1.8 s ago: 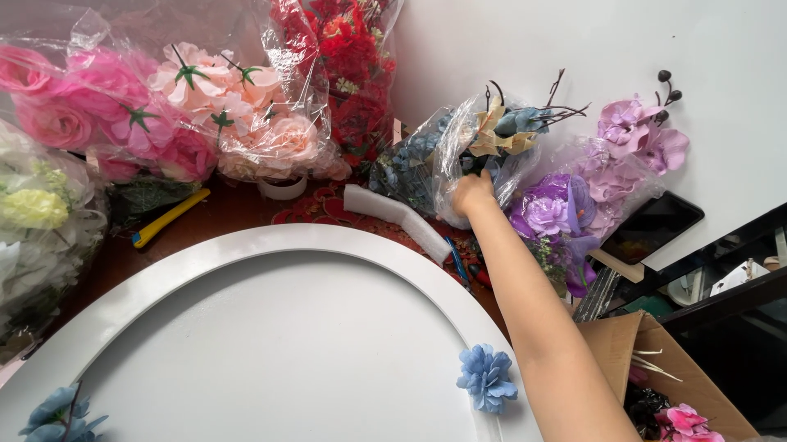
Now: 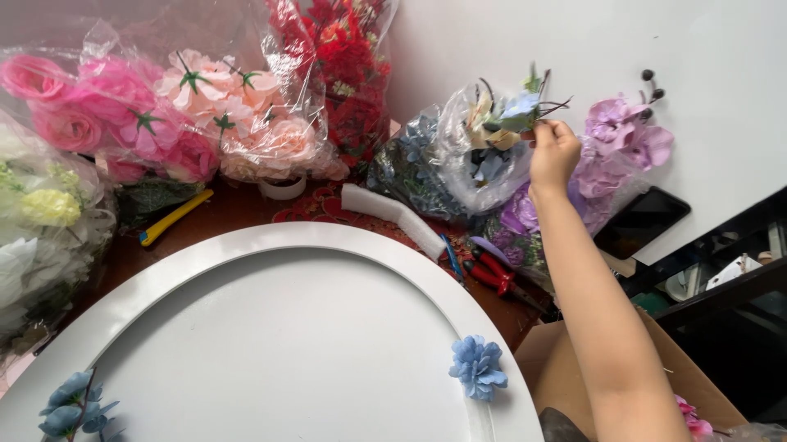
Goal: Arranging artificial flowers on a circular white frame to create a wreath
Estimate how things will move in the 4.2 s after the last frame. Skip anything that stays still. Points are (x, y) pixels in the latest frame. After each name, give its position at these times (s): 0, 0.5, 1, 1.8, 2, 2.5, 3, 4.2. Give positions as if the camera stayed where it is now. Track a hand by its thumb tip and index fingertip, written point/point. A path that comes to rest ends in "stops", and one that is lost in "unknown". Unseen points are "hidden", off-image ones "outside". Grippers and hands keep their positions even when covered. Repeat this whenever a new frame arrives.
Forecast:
pale blue flower sprig with white buds and leaves: (519, 108) (504, 301) outside outside outside outside outside (426, 413)
right hand: (534, 127)/(528, 129) (513, 317)/(519, 302) outside outside outside outside outside outside

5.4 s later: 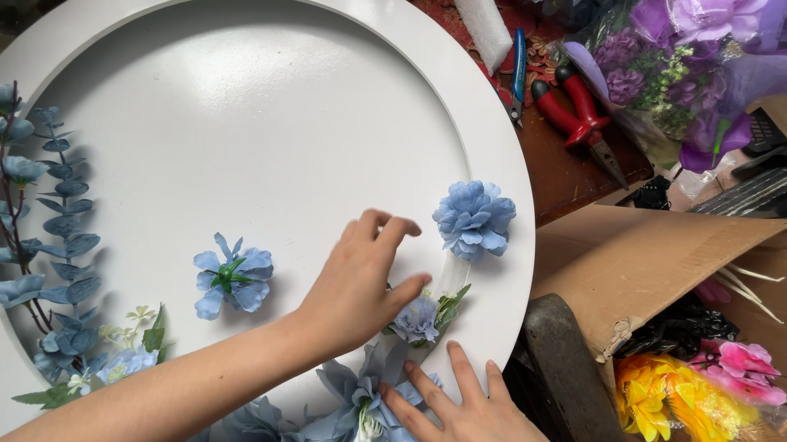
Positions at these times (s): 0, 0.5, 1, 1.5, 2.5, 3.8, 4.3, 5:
pale blue flower sprig with white buds and leaves: (421, 317) (430, 320) (411, 361) stops
round ruffled blue flower head: (232, 277) (232, 277) (232, 277) (239, 279) (233, 336) (421, 288) (414, 267) (404, 280)
left hand: (424, 284)/(419, 246) (423, 328)/(448, 279) (359, 323)/(359, 272) (254, 328)/(239, 257) (185, 370)/(221, 340) (389, 284)/(439, 288) (383, 267)/(432, 269) (369, 286)/(397, 289)
right hand: (412, 422)/(387, 389) (417, 429)/(388, 382) outside/(382, 382) outside/(386, 385) outside/(359, 380) (408, 411)/(439, 316) (384, 415)/(403, 326) (397, 425)/(399, 355)

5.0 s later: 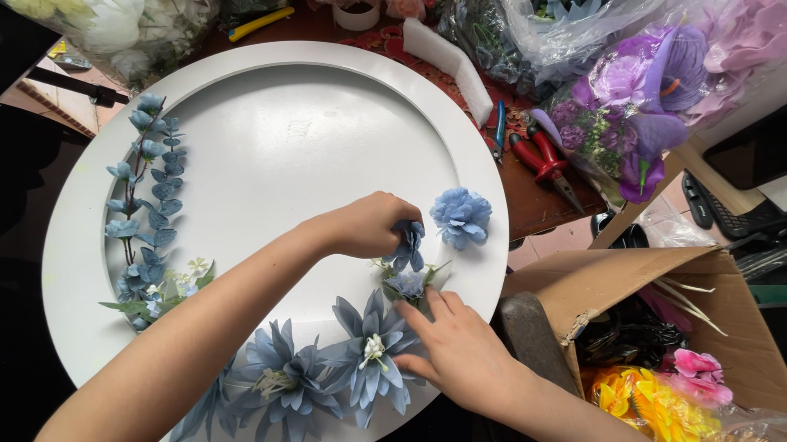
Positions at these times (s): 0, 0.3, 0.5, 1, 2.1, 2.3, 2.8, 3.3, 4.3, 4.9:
round ruffled blue flower head: (408, 244) (398, 260) (359, 266) (347, 309) (387, 298) (389, 299) (393, 295) (397, 297) (408, 311) (416, 311)
left hand: (383, 235)/(403, 245) (378, 247)/(382, 253) (345, 257)/(352, 272) (343, 297)/(333, 298) (369, 290)/(365, 297) (373, 289)/(361, 288) (378, 285)/(376, 296) (389, 286)/(377, 295) (380, 304)/(383, 312) (390, 311)/(391, 317)
right hand: (393, 361)/(399, 303) (395, 369)/(408, 327) (387, 382)/(377, 312) (393, 414)/(356, 360) (400, 429)/(350, 368) (402, 433)/(353, 370) (398, 432)/(366, 381) (391, 412)/(357, 375) outside/(361, 384) (394, 423)/(360, 388)

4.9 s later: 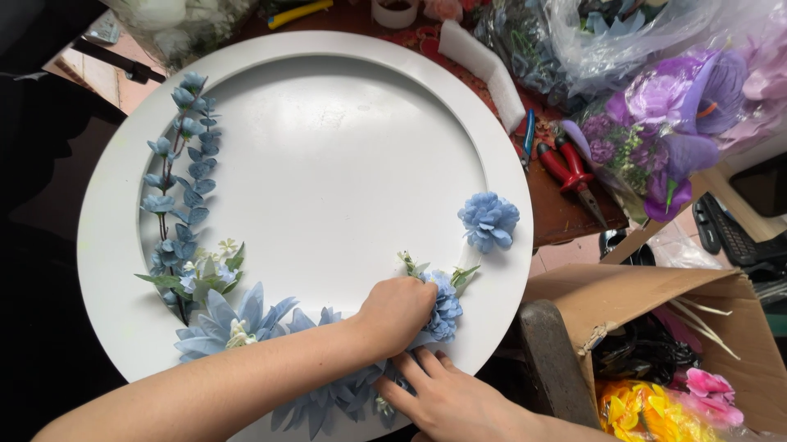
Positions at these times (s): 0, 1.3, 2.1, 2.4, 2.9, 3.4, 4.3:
left hand: (412, 308)/(413, 314) (418, 311)/(415, 324) (415, 324)/(416, 330) (422, 322)/(420, 332) (439, 320)/(447, 290) (441, 345)/(419, 334) (423, 324)/(426, 327)
right hand: (412, 416)/(381, 379) (399, 411)/(379, 389) (401, 413)/(373, 386) (402, 417)/(375, 387) (399, 414)/(376, 391) (401, 408)/(371, 390) (404, 403)/(375, 387)

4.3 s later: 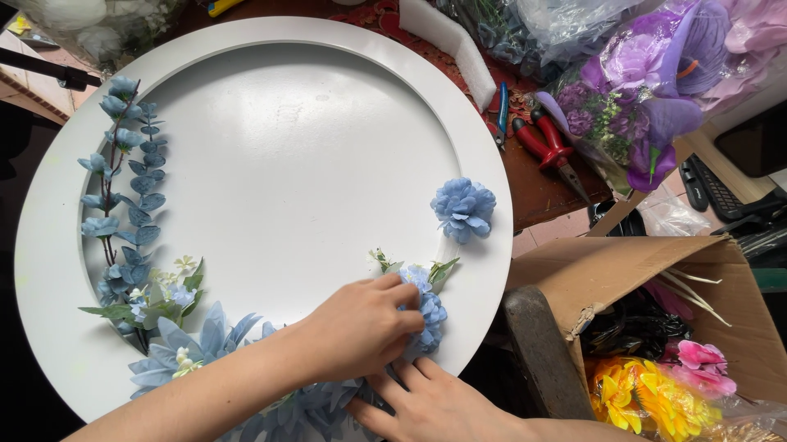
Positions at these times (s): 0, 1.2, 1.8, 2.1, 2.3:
round ruffled blue flower head: (462, 209) (435, 123) (111, 306) (118, 346) (129, 348)
left hand: (398, 328)/(402, 330) (428, 145)/(412, 143) (127, 326)/(108, 309) (124, 380)/(111, 356) (138, 371)/(123, 355)
right hand: (383, 414)/(351, 400) (377, 420)/(355, 398) (390, 422)/(361, 387) (395, 416)/(372, 375) (376, 416)/(366, 358)

